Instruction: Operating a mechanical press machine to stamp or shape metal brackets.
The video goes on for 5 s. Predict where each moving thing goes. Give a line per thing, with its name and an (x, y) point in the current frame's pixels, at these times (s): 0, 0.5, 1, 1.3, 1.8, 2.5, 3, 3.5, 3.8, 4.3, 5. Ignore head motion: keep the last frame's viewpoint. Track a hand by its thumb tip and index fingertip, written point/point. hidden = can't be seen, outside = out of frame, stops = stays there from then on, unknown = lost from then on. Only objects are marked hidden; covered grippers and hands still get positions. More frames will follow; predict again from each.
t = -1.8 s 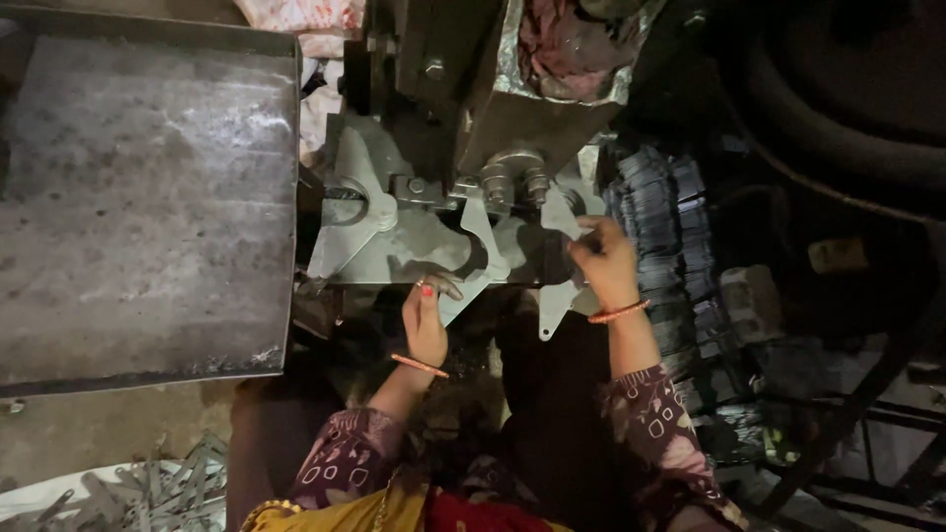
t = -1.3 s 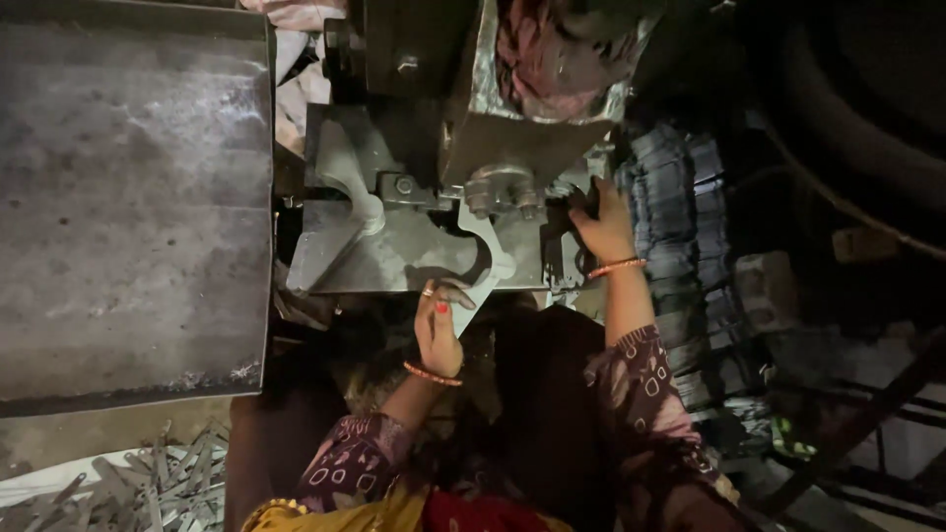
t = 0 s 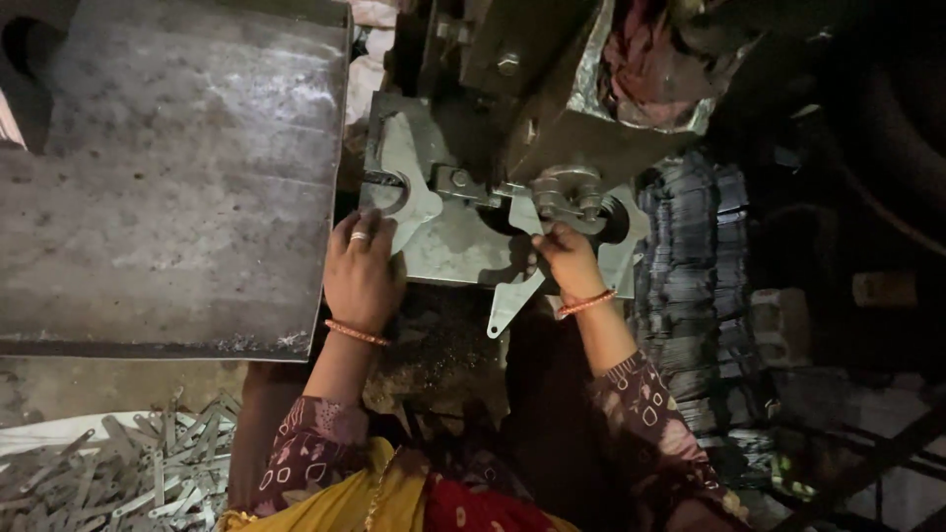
notched grey metal bracket: (535, 263) (535, 272) (635, 251) (632, 235) (634, 234) (634, 234) (634, 234) (634, 234) (634, 234) hidden hidden
notched grey metal bracket: (415, 201) (495, 275) (548, 266) (552, 269) (534, 260) (531, 261) (535, 264) (533, 261) (577, 281) (623, 228) (632, 232)
notched grey metal bracket: hidden (413, 205) (413, 205) (413, 205) (413, 205) (413, 205) (417, 206) (481, 262) (523, 273) (538, 265) (534, 268)
left hand: (398, 253)/(390, 217) (453, 320)/(457, 288) (529, 314)/(517, 296) (529, 313)/(522, 298) (531, 318)/(517, 295) (390, 246)/(375, 209) (396, 258)/(390, 227) (434, 315)/(444, 278) (497, 327)/(501, 291) (519, 319)/(523, 285) (515, 317)/(509, 273)
right hand: (535, 240)/(539, 242) (532, 255)/(545, 225) (639, 247)/(652, 217) (613, 225)/(641, 197) (546, 313)/(531, 271) (531, 258)/(525, 250) (537, 253)/(532, 246) (527, 259)/(534, 232) (579, 273)/(589, 240) (614, 223)/(641, 190) (535, 302)/(528, 282)

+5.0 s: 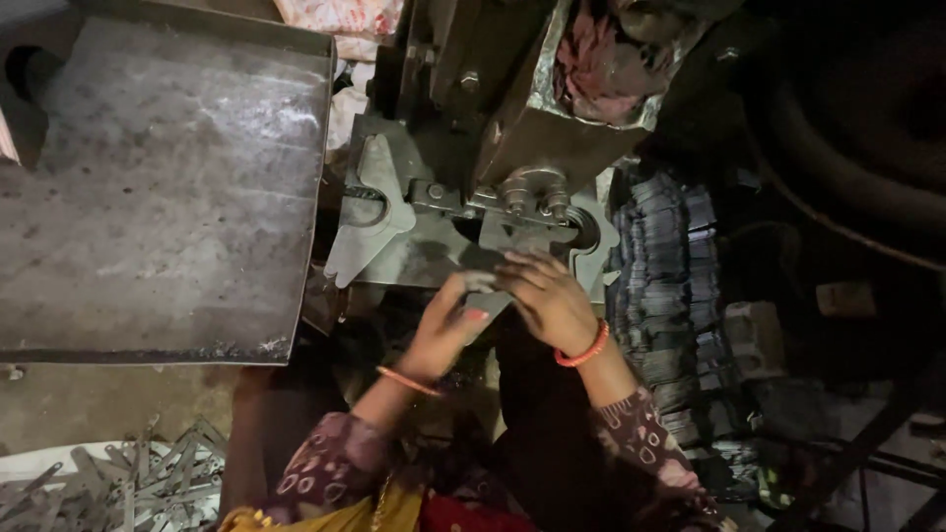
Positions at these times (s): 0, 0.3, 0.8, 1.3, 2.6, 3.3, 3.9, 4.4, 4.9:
notched grey metal bracket: (510, 273) (523, 284) (514, 271) (530, 286) (605, 236) (605, 236) (605, 236) hidden hidden
notched grey metal bracket: (393, 214) (393, 214) (397, 219) (478, 276) (509, 270) (503, 272) (518, 275) (605, 256) (592, 238)
notched grey metal bracket: hidden hidden hidden (391, 214) (391, 214) (387, 213) (474, 272) (506, 267) (503, 267)
left hand: (492, 318)/(485, 277) (390, 262)/(371, 226) (385, 268)/(374, 239) (445, 317)/(438, 302) (481, 306)/(488, 288) (358, 251)/(356, 225) (438, 332)/(437, 290) (485, 317)/(474, 295) (486, 317)/(479, 296)
right hand: (511, 304)/(502, 284) (516, 268)/(509, 267) (511, 249)/(514, 252) (528, 272)/(533, 247) (515, 300)/(505, 278) (503, 252)/(507, 253) (516, 258)/(523, 235) (607, 239)/(617, 217) (575, 233)/(604, 206)

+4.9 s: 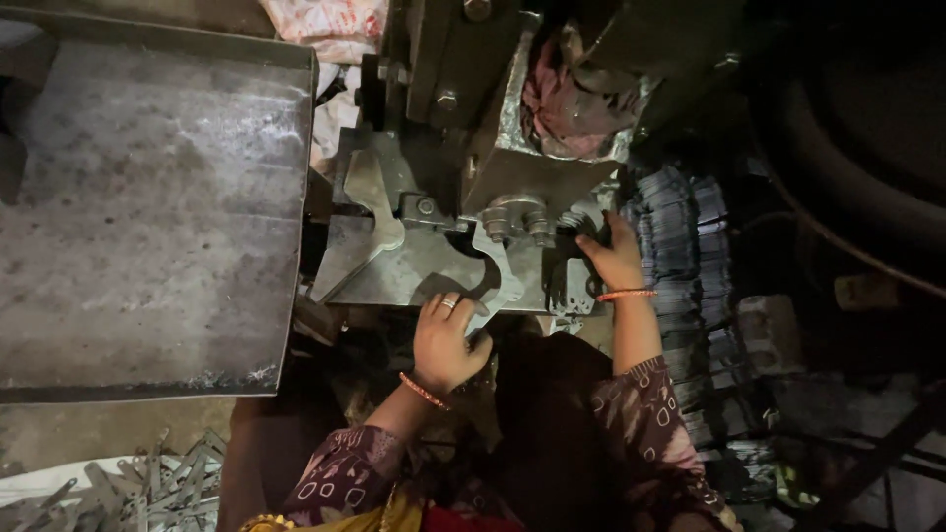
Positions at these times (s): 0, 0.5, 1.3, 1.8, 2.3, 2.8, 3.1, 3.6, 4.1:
notched grey metal bracket: (504, 281) (480, 316) (503, 277) (507, 274) (584, 284) (602, 245) stops
notched brownish metal bracket: (381, 231) (381, 231) (377, 233) (442, 283) (498, 282) (505, 280) (503, 286) (507, 305) (501, 276)
left hand: (487, 332)/(479, 311) (442, 312)/(462, 286) (357, 275)/(352, 251) (392, 321)/(390, 297) (490, 330)/(469, 311) (497, 325)/(480, 312) (499, 324)/(481, 310) (392, 285)/(373, 262) (356, 270)/(347, 239)
right hand: (580, 239)/(610, 209) (503, 314)/(494, 300) (502, 258)/(502, 259) (507, 258)/(510, 260) (580, 269)/(582, 246) (590, 216)/(605, 200) (547, 277)/(529, 251) (517, 284)/(508, 282) (506, 245)/(504, 254)

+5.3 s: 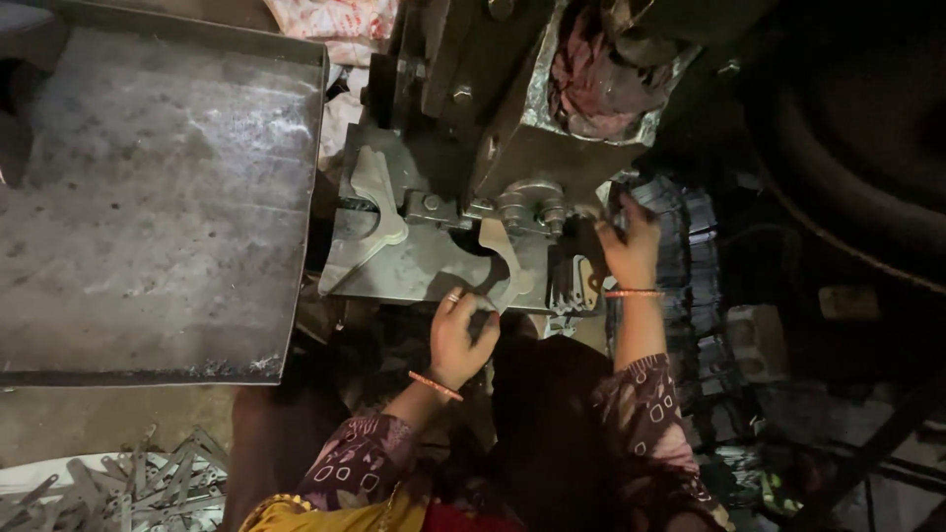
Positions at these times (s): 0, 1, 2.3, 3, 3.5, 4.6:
notched brownish metal bracket: (513, 276) (512, 302) (568, 284) (614, 252) (602, 254) (605, 232)
notched grey metal bracket: (386, 225) (386, 225) (499, 281) (513, 275) (512, 278) (506, 265)
left hand: (494, 316)/(487, 309) (396, 263)/(375, 229) (477, 333)/(468, 304) (498, 326)/(483, 308) (492, 320)/(483, 308) (361, 256)/(359, 233)
right hand: (606, 224)/(618, 198) (506, 287)/(501, 274) (571, 262)/(578, 238) (622, 231)/(633, 204) (587, 240)/(617, 204) (506, 247)/(502, 241)

